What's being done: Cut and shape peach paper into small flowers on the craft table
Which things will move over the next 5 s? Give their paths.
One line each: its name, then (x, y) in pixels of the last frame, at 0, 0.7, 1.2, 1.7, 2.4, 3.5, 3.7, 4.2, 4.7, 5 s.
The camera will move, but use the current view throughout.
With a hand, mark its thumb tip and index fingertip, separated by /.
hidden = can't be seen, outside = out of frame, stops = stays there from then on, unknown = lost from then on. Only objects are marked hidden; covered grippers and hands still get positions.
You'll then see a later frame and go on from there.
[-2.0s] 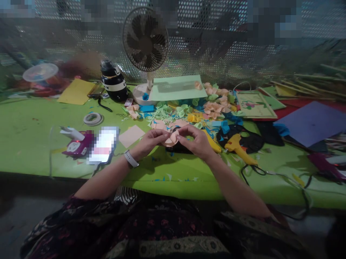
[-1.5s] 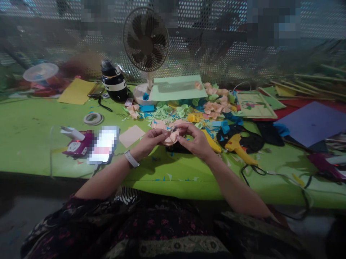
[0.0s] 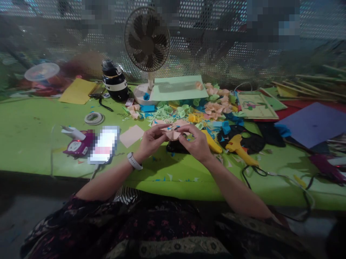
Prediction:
folded peach paper flower: (172, 134) (171, 134) (170, 133) (169, 132) (167, 129) (172, 132) stops
left hand: (172, 135)/(172, 127) (172, 135)/(172, 126) (171, 136)/(170, 124) (168, 133)/(168, 124) (167, 131)/(166, 122) (168, 135)/(172, 131) (169, 137)/(174, 133) (165, 129)/(167, 121) (168, 130)/(170, 126) (168, 131)/(171, 127)
right hand: (179, 134)/(177, 132) (178, 135)/(171, 133) (176, 137)/(168, 133) (171, 143)/(163, 133) (172, 141)/(170, 124) (177, 136)/(175, 135) (176, 136)/(174, 136) (179, 132)/(178, 133) stops

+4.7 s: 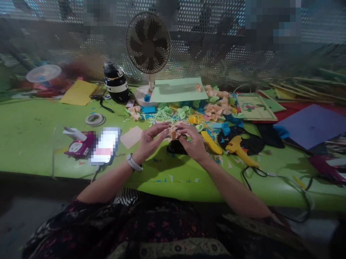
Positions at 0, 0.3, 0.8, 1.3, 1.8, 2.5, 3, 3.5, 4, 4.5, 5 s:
folded peach paper flower: (174, 133) (173, 133) (174, 135) (173, 135) (173, 138) (174, 137) (174, 136) (178, 135) (179, 134) (183, 130) (176, 137)
left hand: (169, 131)/(171, 128) (169, 132)/(171, 128) (168, 138)/(174, 132) (167, 140)/(175, 134) (167, 139)/(172, 134) (168, 138)/(173, 134) (168, 138)/(172, 136) (168, 145)/(179, 130) (171, 148)/(182, 133) (170, 146)/(188, 135) (171, 138)/(174, 130)
right hand: (178, 134)/(178, 135) (178, 134)/(178, 136) (178, 137)/(173, 136) (177, 139)/(172, 140) (176, 139)/(174, 141) (176, 138)/(177, 141) (176, 137)/(175, 138) (178, 133)/(178, 134) (179, 132)/(179, 132) (185, 129)/(186, 128) (177, 135)/(177, 136)

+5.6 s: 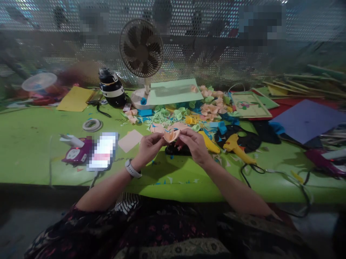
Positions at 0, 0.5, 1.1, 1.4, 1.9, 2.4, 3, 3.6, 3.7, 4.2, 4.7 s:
left hand: (169, 138)/(170, 139) (165, 140)/(170, 137) (164, 140)/(170, 134) (163, 140)/(171, 135) (164, 140)/(171, 136) (165, 142)/(171, 138) (166, 143)/(173, 135) (168, 145)/(171, 125) (165, 141)/(168, 124) (166, 140)/(171, 137) (168, 139)/(168, 136)
right hand: (177, 135)/(176, 138) (176, 139)/(171, 134) (174, 139)/(171, 138) (176, 139)/(171, 136) (176, 137)/(171, 137) (178, 139)/(170, 137) (173, 142)/(165, 135) (170, 147)/(164, 128) (172, 142)/(167, 128) (175, 140)/(168, 130) (174, 140)/(175, 134)

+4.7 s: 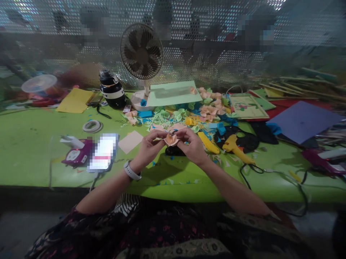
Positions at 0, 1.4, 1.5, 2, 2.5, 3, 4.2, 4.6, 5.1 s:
folded peach paper flower: (171, 140) (170, 140) (171, 141) (172, 137) (169, 135) (159, 132) stops
black stapler: (175, 152) (175, 152) (175, 152) (175, 152) (175, 152) (175, 152) (175, 152) (175, 152) (184, 151)
left hand: (168, 140)/(169, 136) (168, 140)/(166, 139) (167, 140)/(167, 139) (170, 140)/(169, 138) (167, 137)/(163, 142) (157, 127)/(155, 131) (127, 121)/(124, 120) (142, 128)/(140, 127) (144, 131)/(141, 131)
right hand: (174, 140)/(175, 135) (175, 141)/(173, 139) (175, 141)/(174, 139) (175, 138)/(175, 136) (174, 139)/(175, 139) (179, 130)/(180, 131) (198, 119)/(197, 121) (209, 114)/(208, 115) (184, 152)/(185, 150)

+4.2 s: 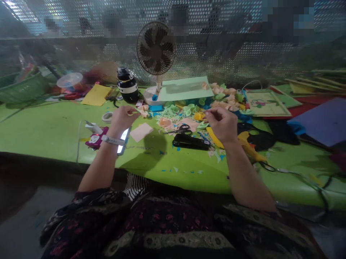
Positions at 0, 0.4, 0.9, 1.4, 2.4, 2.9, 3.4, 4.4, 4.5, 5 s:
peach paper square: (141, 132) (141, 132) (141, 132) (144, 132) (145, 136) (152, 137) (177, 133) (173, 129) (173, 129) (175, 124)
black stapler: (191, 142) (191, 142) (188, 142) (197, 147) (189, 152) stops
left hand: (139, 113)/(137, 112) (152, 120)/(150, 119) (154, 123)/(151, 123) (144, 132)/(140, 125) (148, 135)/(146, 126) (159, 136)/(156, 130) (180, 126)/(176, 111) (176, 124)/(176, 127) (177, 124)/(177, 128) (144, 120)/(141, 110)
right hand: (206, 112)/(205, 115) (218, 108)/(217, 109) (191, 145)/(192, 143) (203, 147)/(204, 146) (192, 139)/(192, 136) (189, 137)/(189, 137) (182, 130)/(185, 134) (183, 132)/(177, 127) (183, 132)/(176, 130) (184, 127)/(180, 126)

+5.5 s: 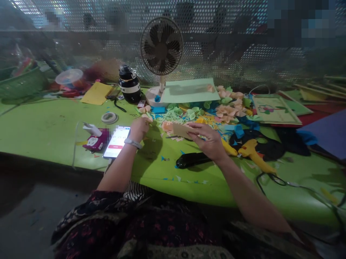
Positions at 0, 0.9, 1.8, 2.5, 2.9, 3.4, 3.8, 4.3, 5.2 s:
peach paper square: (182, 131) (181, 131) (178, 137) (181, 130) stops
small peach paper flower: (147, 118) (158, 120) stops
left hand: (146, 124)/(150, 122) (152, 119)/(155, 117) (180, 131)/(180, 128) (179, 131)/(180, 127) (177, 128)/(179, 126) (183, 133)/(182, 128) (183, 132)/(183, 129) (183, 133)/(183, 130) (183, 138)/(180, 124)
right hand: (189, 134)/(185, 132) (189, 133)/(184, 133) (185, 142)/(177, 139) (189, 134)/(188, 136) (188, 133)/(192, 137) (188, 133)/(191, 138) (187, 133)/(193, 139) (188, 131)/(195, 134) (183, 139)/(187, 144)

